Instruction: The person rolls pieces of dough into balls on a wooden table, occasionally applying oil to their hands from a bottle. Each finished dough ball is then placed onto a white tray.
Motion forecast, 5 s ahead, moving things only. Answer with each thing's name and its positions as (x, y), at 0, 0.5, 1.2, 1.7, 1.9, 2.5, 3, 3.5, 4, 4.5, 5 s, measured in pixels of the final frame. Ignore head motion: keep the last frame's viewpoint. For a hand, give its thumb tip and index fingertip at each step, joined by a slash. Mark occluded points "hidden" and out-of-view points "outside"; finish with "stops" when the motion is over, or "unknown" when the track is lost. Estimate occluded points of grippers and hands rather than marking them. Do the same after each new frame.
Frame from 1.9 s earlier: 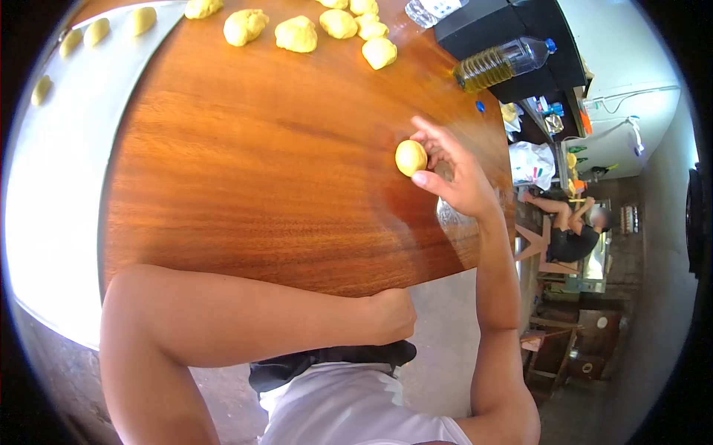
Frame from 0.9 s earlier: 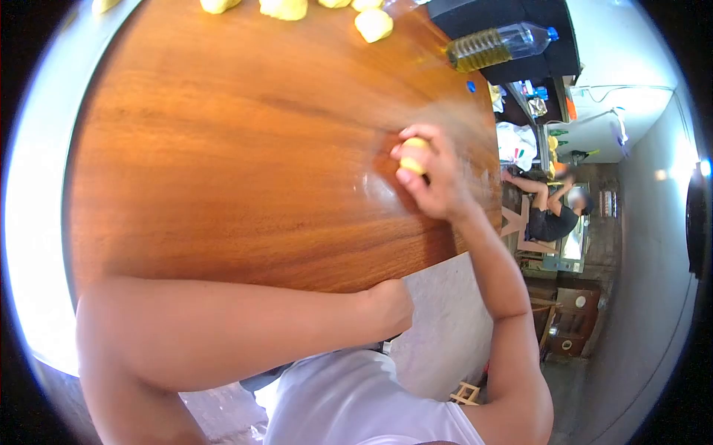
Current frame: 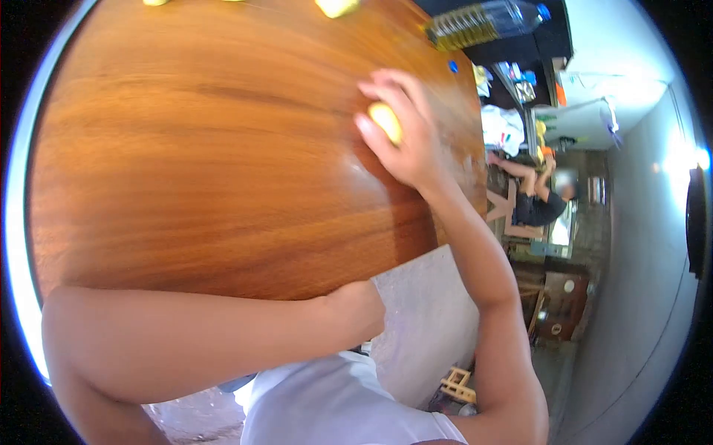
smooth yellow dough ball: (384, 122) (406, 121) (347, 134) (382, 134) (394, 134) (351, 129) (354, 127) (359, 147) (360, 124) (373, 116) (382, 90)
right hand: (357, 119)/(362, 93) (393, 129)/(397, 101) (313, 130)/(300, 94) (305, 209)/(279, 182) (364, 118)/(383, 118) (307, 139)/(320, 113) (326, 153)/(324, 130) (323, 166)/(340, 144) (330, 126)/(347, 111) (342, 113)/(362, 97) (350, 85)/(371, 71)

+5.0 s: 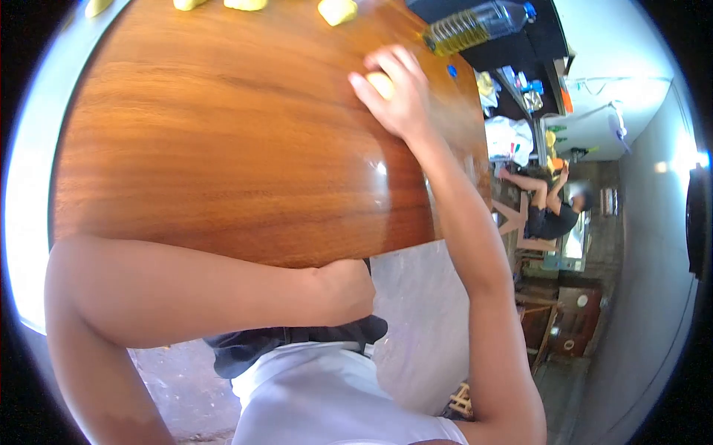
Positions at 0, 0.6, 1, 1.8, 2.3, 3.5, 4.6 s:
smooth yellow dough ball: (380, 86) (344, 101) (357, 74) (385, 97) (370, 95) (389, 118) (332, 98)
right hand: (350, 82)/(369, 69) (305, 111)/(321, 84) (317, 73)/(338, 55) (361, 104)/(376, 79) (342, 93)/(359, 68) (365, 122)/(379, 102) (292, 121)/(299, 88)

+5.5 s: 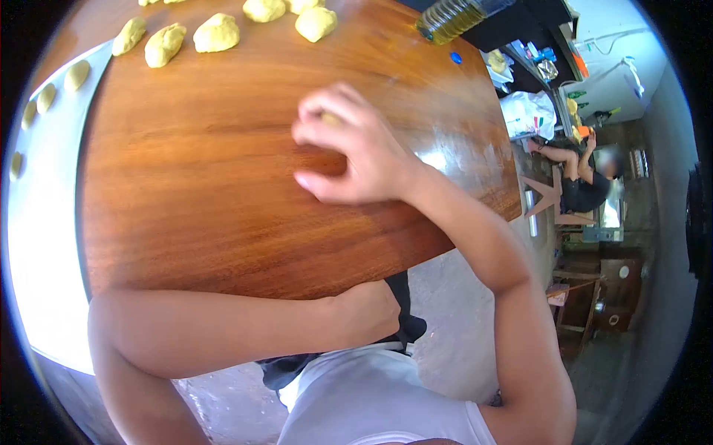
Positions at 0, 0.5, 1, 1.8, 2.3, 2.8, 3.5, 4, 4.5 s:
smooth yellow dough ball: (332, 122) (342, 137) (360, 143) (327, 124) (361, 138) (374, 136) (328, 123) (346, 151) (369, 153)
right hand: (303, 180)/(305, 142) (319, 187)/(322, 153) (338, 172)/(343, 151) (294, 170)/(301, 142) (341, 168)/(350, 139) (338, 146)/(355, 122) (287, 182)/(298, 147) (319, 203)/(326, 168) (342, 190)/(349, 156)

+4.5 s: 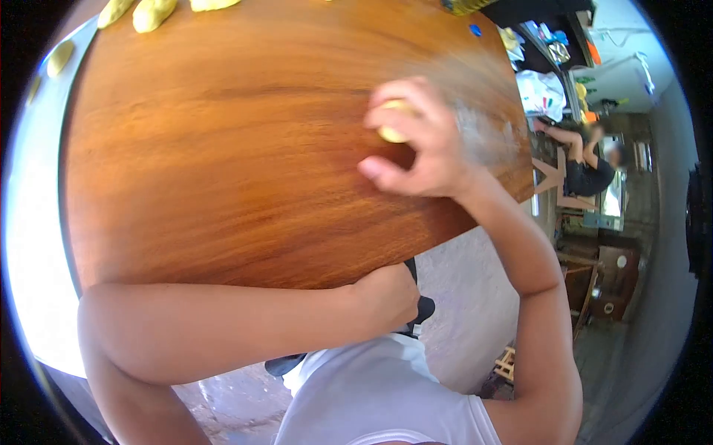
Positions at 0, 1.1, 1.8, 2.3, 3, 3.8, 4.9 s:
smooth yellow dough ball: (397, 121) (368, 59) (396, 112) (405, 109) (366, 83) (364, 32) (365, 97)
right hand: (364, 161)/(374, 123) (322, 73)/(337, 45) (366, 151)/(377, 122) (378, 123)/(384, 100) (320, 113)/(323, 74) (320, 41)/(340, 28) (353, 139)/(350, 105)

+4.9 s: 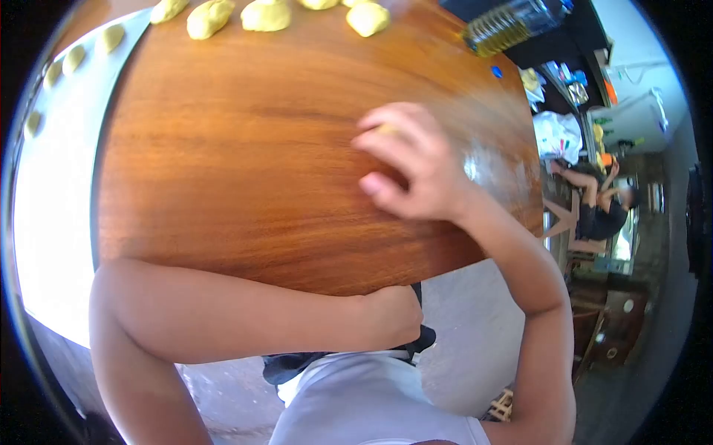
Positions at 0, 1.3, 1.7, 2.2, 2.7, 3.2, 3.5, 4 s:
smooth yellow dough ball: (389, 133) (424, 108) (442, 111) (416, 100) (412, 101) (400, 96) (386, 93) (399, 97)
left hand: (382, 326)/(376, 317) (395, 316)/(399, 305) (421, 132)/(430, 114) (414, 119)/(410, 84) (408, 124)/(413, 91) (396, 126)/(403, 70) (381, 117)/(388, 72) (402, 127)/(410, 52)
right hand: (374, 170)/(374, 140) (380, 106)/(362, 76) (456, 47)/(447, 49) (450, 55)/(440, 55) (450, 52)/(442, 54) (448, 54)/(440, 55) (447, 55)/(440, 56) (534, 38)/(534, 56)

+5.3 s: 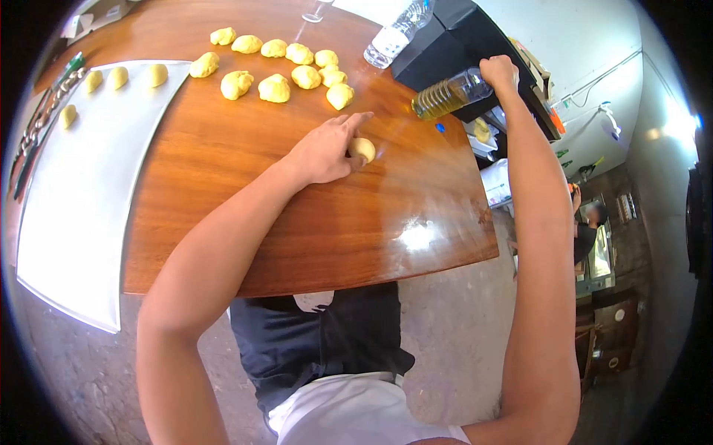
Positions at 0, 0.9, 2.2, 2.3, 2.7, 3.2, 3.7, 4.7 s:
plastic bottle of oil: (455, 92) (405, 28) (445, 80) stops
left hand: (359, 161)/(368, 114) outside/(328, 3) (318, 83)/(305, 73) (326, 76)/(314, 65) outside (507, 124)/(464, 84) outside (400, 14)/outside
right hand: (486, 60)/(489, 64) (492, 12)/(481, 24) (461, 43)/(461, 44) (448, 32)/(457, 31) outside (514, 122)/(475, 75) (606, 227)/(607, 182) (501, 298)/(479, 191)

